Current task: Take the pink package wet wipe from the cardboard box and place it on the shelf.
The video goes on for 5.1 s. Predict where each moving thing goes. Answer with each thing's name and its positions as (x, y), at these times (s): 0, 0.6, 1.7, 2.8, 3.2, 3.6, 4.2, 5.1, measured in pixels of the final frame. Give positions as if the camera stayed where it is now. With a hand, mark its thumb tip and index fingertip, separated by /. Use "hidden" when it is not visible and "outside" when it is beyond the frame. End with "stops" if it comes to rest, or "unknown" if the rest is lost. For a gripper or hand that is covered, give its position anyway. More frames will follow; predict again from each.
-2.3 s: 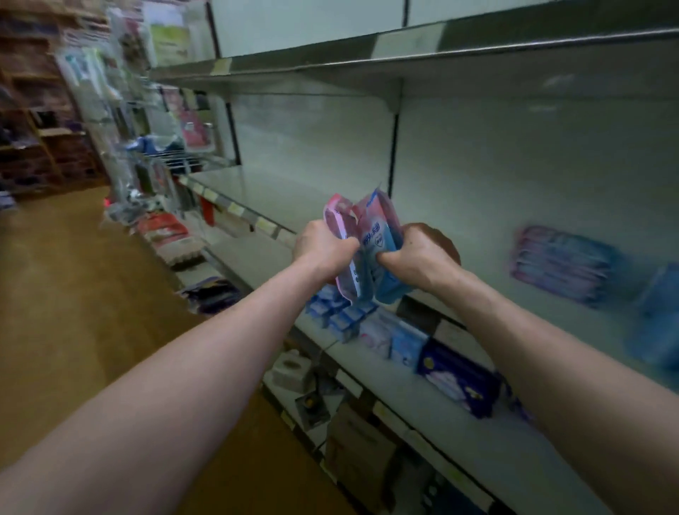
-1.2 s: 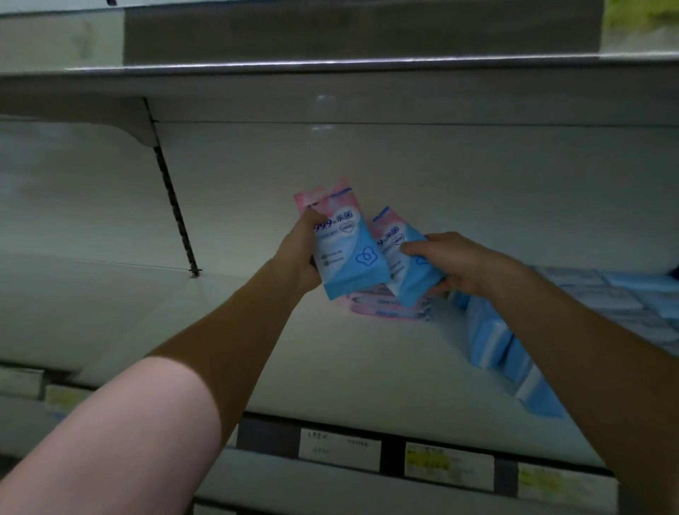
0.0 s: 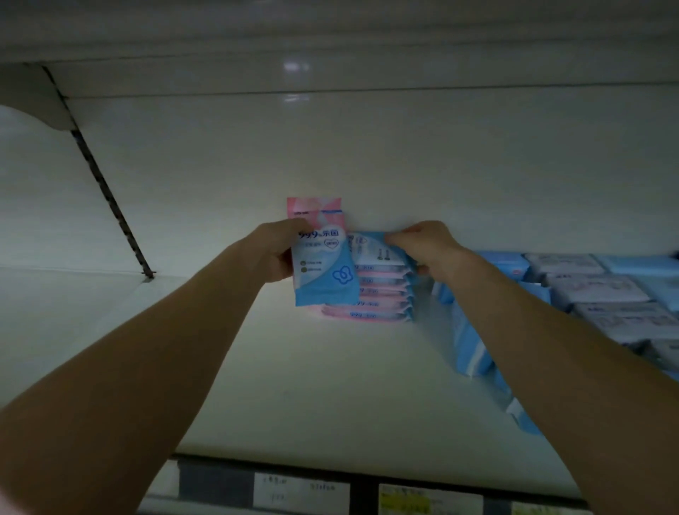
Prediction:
pink and blue wet wipe pack: (371, 253) (358, 265) (358, 265) (358, 265) (358, 265) (358, 265) hidden hidden
pink and blue wet wipe pack: (321, 253) (327, 241) (362, 228) (367, 240) (368, 240) (368, 240) (368, 240) hidden
left hand: (315, 237)/(316, 240) (326, 223)/(325, 226) (321, 233)/(315, 238) (353, 233)/(342, 265) (352, 233)/(332, 267) (337, 219)/(305, 217) (287, 253)/(277, 261) unknown
right hand: (385, 242)/(392, 248) (393, 237)/(394, 236) (404, 233)/(403, 225) (392, 248)/(387, 276) (392, 244)/(395, 273) (384, 231)/(407, 227) (320, 272)/(320, 287) unknown

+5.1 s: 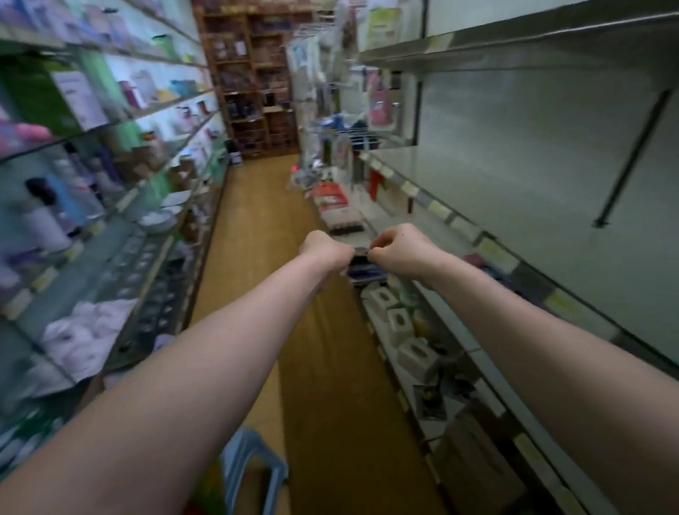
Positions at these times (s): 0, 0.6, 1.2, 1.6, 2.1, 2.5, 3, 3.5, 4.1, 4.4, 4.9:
pink and blue wet wipe pack: hidden (172, 367) (172, 367) (178, 367) (178, 380) (162, 380) (147, 397) (157, 345) (290, 266) (441, 263) outside
pink and blue wet wipe pack: hidden (178, 348) (178, 348) (178, 348) (178, 348) (178, 348) (174, 360) (189, 319) (305, 264) (480, 274) outside
left hand: (355, 250)/(342, 253) (91, 339)/(87, 343) (109, 380)/(111, 381) (149, 376)/(148, 381) (163, 386)/(161, 388) (158, 370)/(165, 373) (141, 385)/(139, 388) (158, 337)/(153, 337) (296, 278)/(293, 267) (453, 284)/(451, 269) outside
right hand: (369, 249)/(367, 251) (82, 328)/(98, 330) (132, 370)/(135, 370) (173, 358)/(177, 357) (174, 376)/(183, 372) (155, 368)/(163, 371) (174, 363)/(183, 359) (189, 319)/(191, 324) (317, 286)/(324, 273) (486, 318)/(495, 286) outside

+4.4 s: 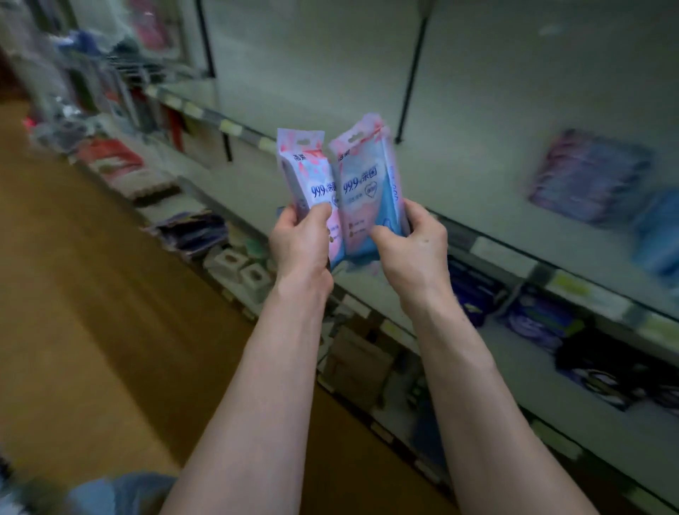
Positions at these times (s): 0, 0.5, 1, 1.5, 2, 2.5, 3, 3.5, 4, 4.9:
pink and blue wet wipe pack: (312, 193) (537, 156) (570, 108) (613, 89) (600, 107) (627, 92) (654, 92) (642, 109) (644, 109) (626, 111)
pink and blue wet wipe pack: (368, 188) (597, 161) (659, 105) (653, 112) (626, 137) stops
left hand: (329, 212)/(324, 197) (535, 183)/(535, 168) (561, 107)/(572, 105) (603, 87)/(611, 90) (592, 109)/(588, 111) (613, 88)/(608, 91) (605, 91)/(591, 99) (615, 106)/(576, 126) (620, 109)/(573, 130) (405, 161)/(388, 162)
right hand: (374, 232)/(369, 201) (595, 190)/(606, 170) (667, 115)/outside (658, 111)/outside (661, 125)/(666, 130) (668, 94)/(659, 121) (660, 114)/(670, 120) (647, 115)/(649, 128) (628, 122)/(663, 98) (451, 163)/(443, 154)

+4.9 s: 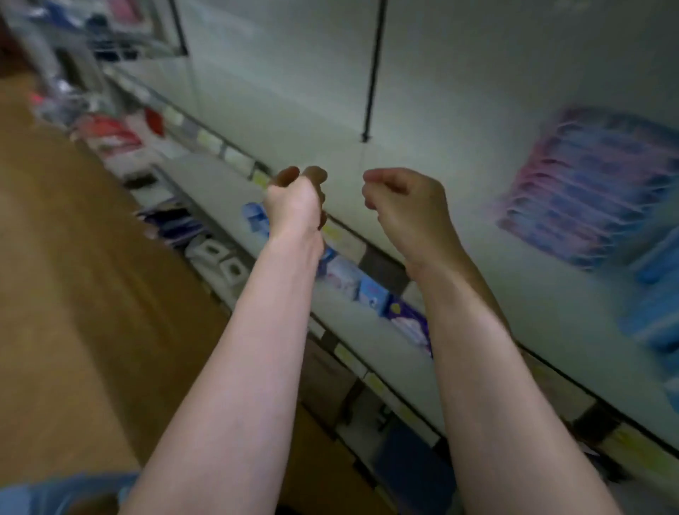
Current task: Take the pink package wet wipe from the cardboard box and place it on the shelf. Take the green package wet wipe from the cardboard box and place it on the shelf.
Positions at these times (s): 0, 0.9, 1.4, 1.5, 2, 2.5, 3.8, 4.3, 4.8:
left hand: (320, 175)/(309, 172) outside outside outside outside outside outside outside outside
right hand: (367, 185)/(358, 171) outside outside outside outside outside outside outside outside

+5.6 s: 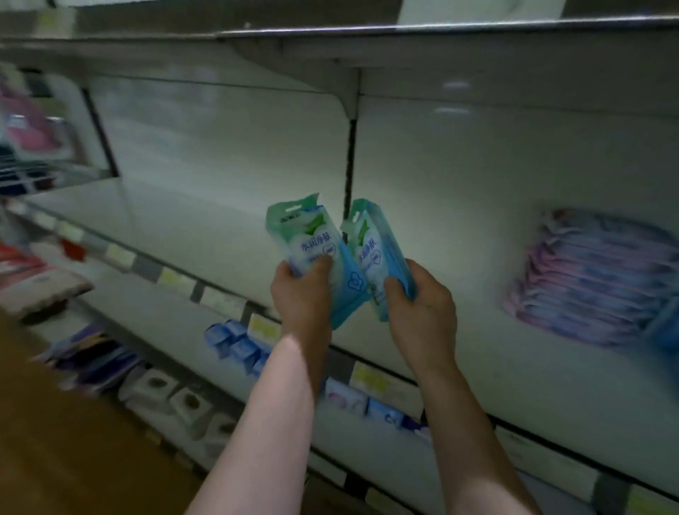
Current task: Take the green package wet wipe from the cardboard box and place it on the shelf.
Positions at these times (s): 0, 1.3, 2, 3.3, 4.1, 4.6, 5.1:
green and blue wet wipe pack: (319, 258) (418, 269) (440, 260) (453, 271) (454, 272) (446, 267) (455, 271)
green and blue wet wipe pack: (378, 255) (458, 281) (447, 289) stops
left hand: (326, 255)/(319, 255) (423, 258)/(418, 261) (413, 244)/(408, 245) (436, 264)/(436, 255) (428, 279)/(444, 253) (429, 279)/(438, 252) (426, 275)/(429, 263)
right hand: (394, 275)/(385, 264) (471, 272)/(481, 261) (467, 260)/(457, 251) (465, 278)/(462, 269) (468, 287)/(464, 272) (453, 286)/(456, 260) (448, 287)/(444, 261)

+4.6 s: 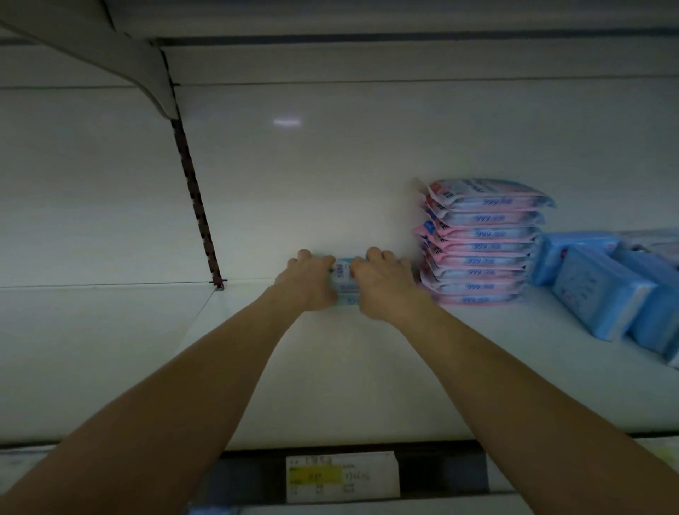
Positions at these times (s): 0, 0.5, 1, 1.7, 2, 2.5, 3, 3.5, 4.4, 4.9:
green and blue wet wipe pack: (345, 273) (356, 274) (365, 274) (366, 275) (356, 273) (356, 273) hidden hidden hidden hidden
left hand: (336, 294)/(334, 260) (331, 290)/(329, 275) (340, 279)/(340, 272) (341, 284)/(349, 271) (321, 275)/(320, 254) (158, 353)/(133, 324) unknown
right hand: (363, 293)/(357, 263) (359, 296)/(344, 268) (373, 288)/(360, 268) (382, 288)/(376, 268) (350, 271)/(344, 255) (214, 356)/(197, 348) unknown

